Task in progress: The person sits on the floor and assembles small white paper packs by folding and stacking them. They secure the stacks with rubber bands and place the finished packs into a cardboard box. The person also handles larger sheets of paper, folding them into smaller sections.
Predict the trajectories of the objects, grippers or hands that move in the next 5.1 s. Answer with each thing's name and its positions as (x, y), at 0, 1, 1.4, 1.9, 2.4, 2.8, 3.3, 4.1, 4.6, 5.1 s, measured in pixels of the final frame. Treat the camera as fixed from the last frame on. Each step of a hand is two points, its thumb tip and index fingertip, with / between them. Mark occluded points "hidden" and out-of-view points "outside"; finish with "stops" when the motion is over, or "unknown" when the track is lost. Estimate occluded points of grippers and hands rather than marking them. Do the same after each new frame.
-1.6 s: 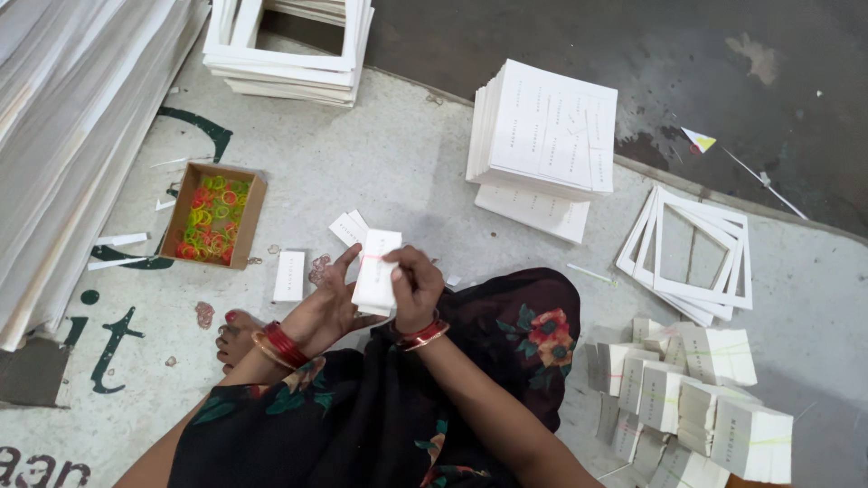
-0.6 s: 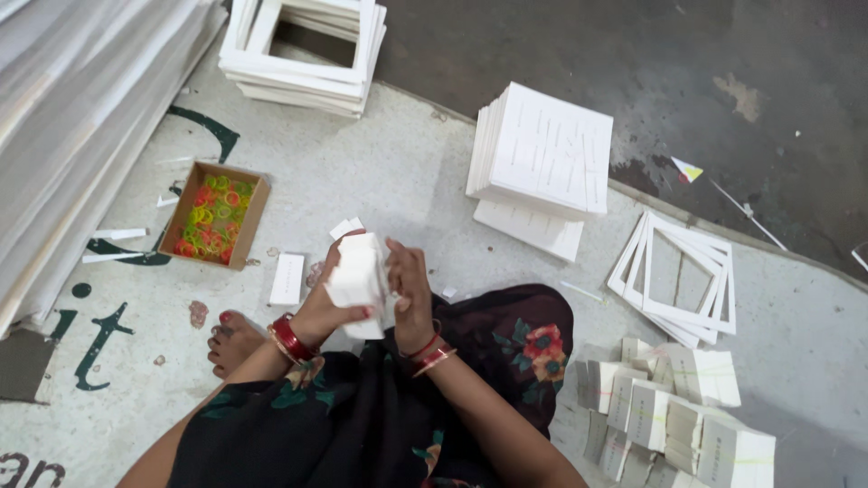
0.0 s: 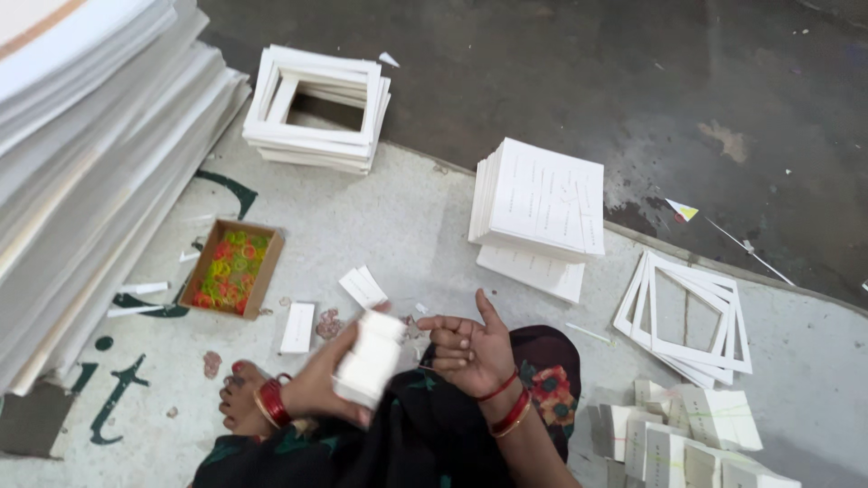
thick bundle of white paper tags: (369, 359) (405, 384) (366, 394) (344, 382) (372, 397) (372, 409) (390, 377) (373, 330) (400, 390) (389, 380)
red rubber band: hidden (391, 369) (421, 343) (425, 368) (434, 394) (411, 384) (383, 371) (383, 345) (443, 347) (426, 376)
left hand: (365, 418)/(372, 308) (396, 430)/(416, 327) (331, 432)/(404, 332) (310, 421)/(393, 341) (338, 426)/(387, 363) (346, 459)/(393, 371) (396, 417)/(396, 331) (392, 375)/(373, 299) (384, 438)/(419, 343) (389, 416)/(404, 342)
right hand: (482, 292)/(425, 324) (429, 309)/(417, 329) (457, 291)/(425, 334) (499, 358)/(459, 371) (478, 384)/(457, 396) (419, 362)/(421, 372) (419, 353)/(399, 339) (432, 365)/(400, 340) (458, 289)/(467, 313) (440, 336)/(458, 357)

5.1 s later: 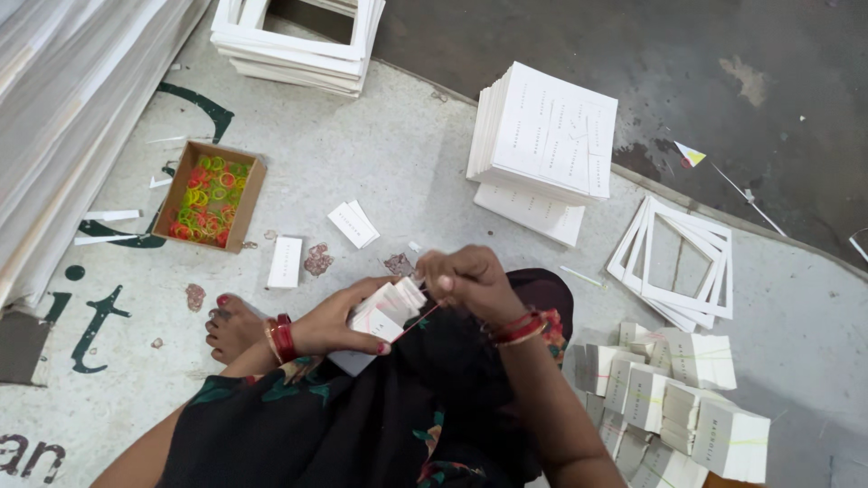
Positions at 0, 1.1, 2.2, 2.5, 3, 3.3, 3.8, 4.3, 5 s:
thick bundle of white paper tags: (381, 317) (369, 278) (374, 281) (375, 279) (358, 284) (359, 285) (377, 323) (345, 282) (369, 329)
red rubber band: (422, 316) hidden hidden hidden hidden hidden hidden (388, 284) hidden
left hand: (381, 352)/(397, 280) (380, 303)/(367, 247) (388, 308)/(374, 249) (382, 309)/(373, 252) (337, 299)/(375, 264) (331, 298)/(375, 271) (370, 349)/(393, 304) (341, 277)/(358, 272) (344, 355)/(379, 291)
right hand: (437, 276)/(455, 298) (410, 226)/(402, 217) (397, 242)/(378, 231) (411, 232)/(387, 228) (445, 229)/(383, 240) (437, 233)/(393, 259) (448, 247)/(395, 270) (410, 294)/(410, 305) (453, 245)/(402, 282)

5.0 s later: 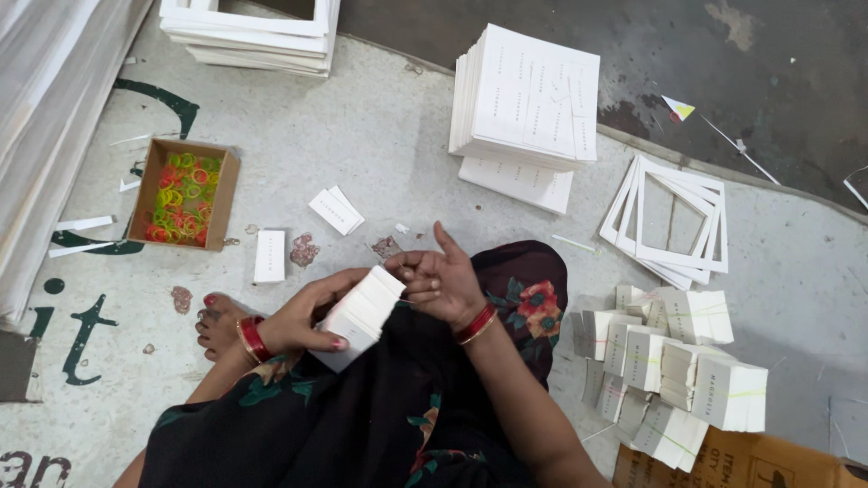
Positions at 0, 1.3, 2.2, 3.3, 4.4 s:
thick bundle of white paper tags: (361, 314) (310, 245) (350, 265) (471, 265) (602, 283)
left hand: (337, 342)/(368, 275) (308, 243)/(317, 223) (360, 291)/(323, 227) (368, 302)/(381, 240) (286, 257)/(273, 255)
right hand: (439, 222)/(389, 264) (364, 248)/(359, 233) (351, 301)/(363, 235) (468, 287)/(496, 241) (373, 206)/(388, 193)

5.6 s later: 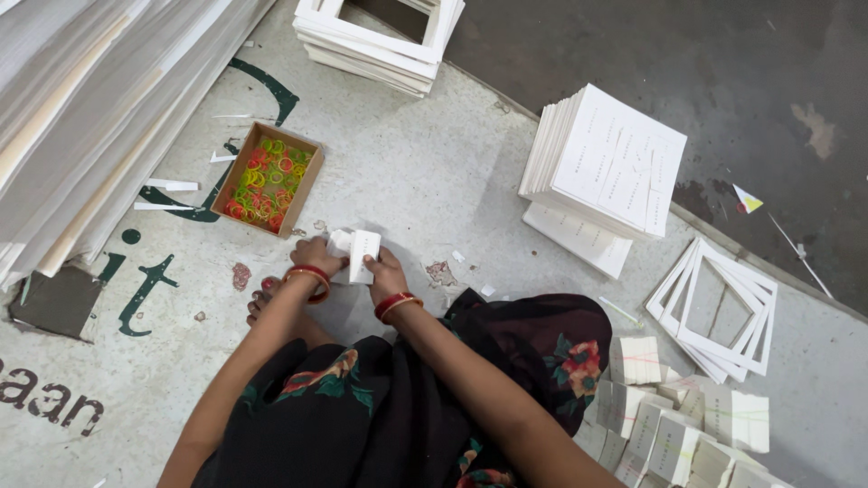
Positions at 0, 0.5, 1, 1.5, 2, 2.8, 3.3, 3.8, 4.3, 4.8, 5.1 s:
small stack of white paper tags: (339, 244) (363, 244) (369, 257) (373, 229) (399, 156) stops
left hand: (355, 257)/(328, 237) (360, 239)/(359, 222) (379, 269)/(362, 225) (361, 238)/(345, 214) (338, 281)/(334, 262) (442, 198)/(435, 187) (559, 147)/(531, 171) (566, 157)/(538, 172) (567, 150)/(540, 170) (574, 167)/(547, 168) (570, 175)/(553, 174)
right hand: (365, 253)/(360, 242) (370, 249)/(380, 227) (374, 268)/(383, 234) (369, 237)/(377, 217) (398, 157)/(406, 153) (663, 210)/(665, 215) (639, 202)/(637, 213) (639, 207)/(638, 217) (637, 208)/(636, 219) (643, 206)/(639, 219) (675, 214)/(652, 226)

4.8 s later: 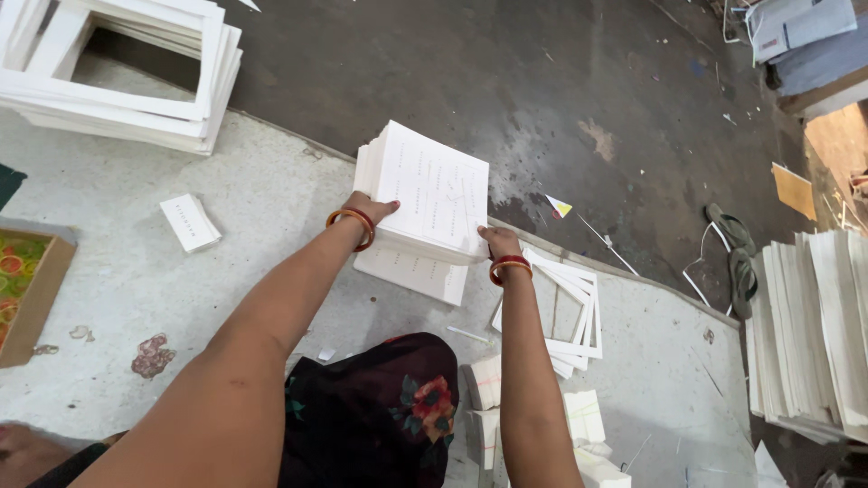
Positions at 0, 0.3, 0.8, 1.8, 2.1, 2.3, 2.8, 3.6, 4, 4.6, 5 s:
batch of large die-cut paper sheets: (433, 190) (435, 196) (387, 239) (367, 260) (298, 276) (236, 306) (184, 351) (178, 358) stops
handful of torn white paper pieces: hidden hidden hidden hidden hidden hidden hidden hidden hidden (166, 305) (190, 316)
left hand: (403, 201)/(382, 204) (400, 209)/(387, 209) (331, 256)/(314, 241) (323, 244)/(326, 243) (245, 264)/(250, 259) (177, 297)/(185, 290) (128, 340)/(130, 342) (210, 355)/(192, 310) (213, 342)/(180, 293) (175, 306)/(172, 298) (180, 293)/(188, 287)
right hand: (478, 225)/(479, 236) (506, 228)/(492, 241) (454, 251)/(430, 261) (418, 259)/(410, 258) (359, 260)/(352, 261) (304, 274)/(302, 277) (240, 305)/(262, 322) (244, 387)/(289, 340) (263, 363)/(297, 325) (227, 347)/(236, 339) (213, 329)/(229, 325)

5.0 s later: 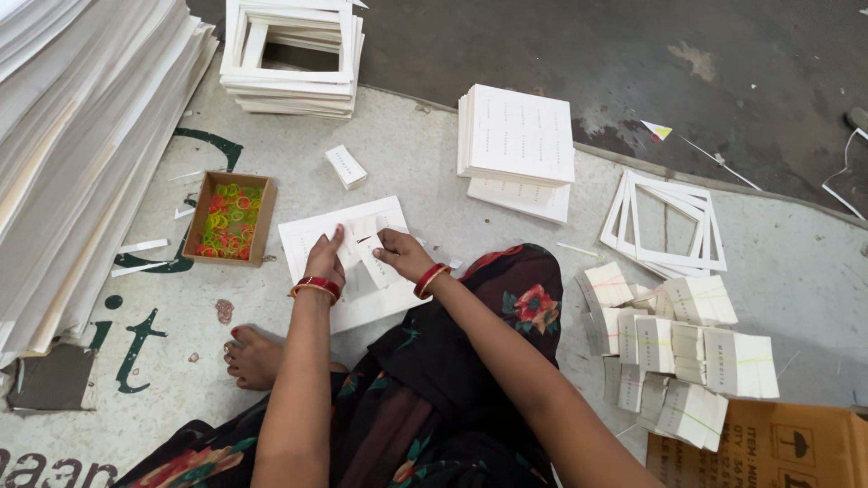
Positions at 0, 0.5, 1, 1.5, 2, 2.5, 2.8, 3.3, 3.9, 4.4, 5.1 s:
handful of torn white paper pieces: (351, 244) (342, 235) (364, 245) (368, 249) (374, 249) (381, 245) (356, 244) (322, 253) (337, 241) (280, 259) (306, 257)
left hand: (344, 225)/(347, 223) (345, 237)/(339, 225) (377, 239)/(375, 224) (379, 239)/(379, 226) (378, 246)/(357, 234) (351, 220)/(374, 209) (334, 211)/(340, 197) (293, 216)/(307, 220) (333, 227)/(335, 208) (237, 233)/(251, 227) (262, 233)/(294, 215)
right hand: (368, 253)/(378, 251) (370, 270)/(373, 260) (396, 219)/(399, 211) (400, 219)/(405, 207) (380, 245)/(380, 236) (401, 225)/(408, 209) (426, 197)/(425, 181) (435, 265)/(452, 249) (344, 246)/(352, 232) (367, 262)/(378, 245) (361, 241)/(365, 231)

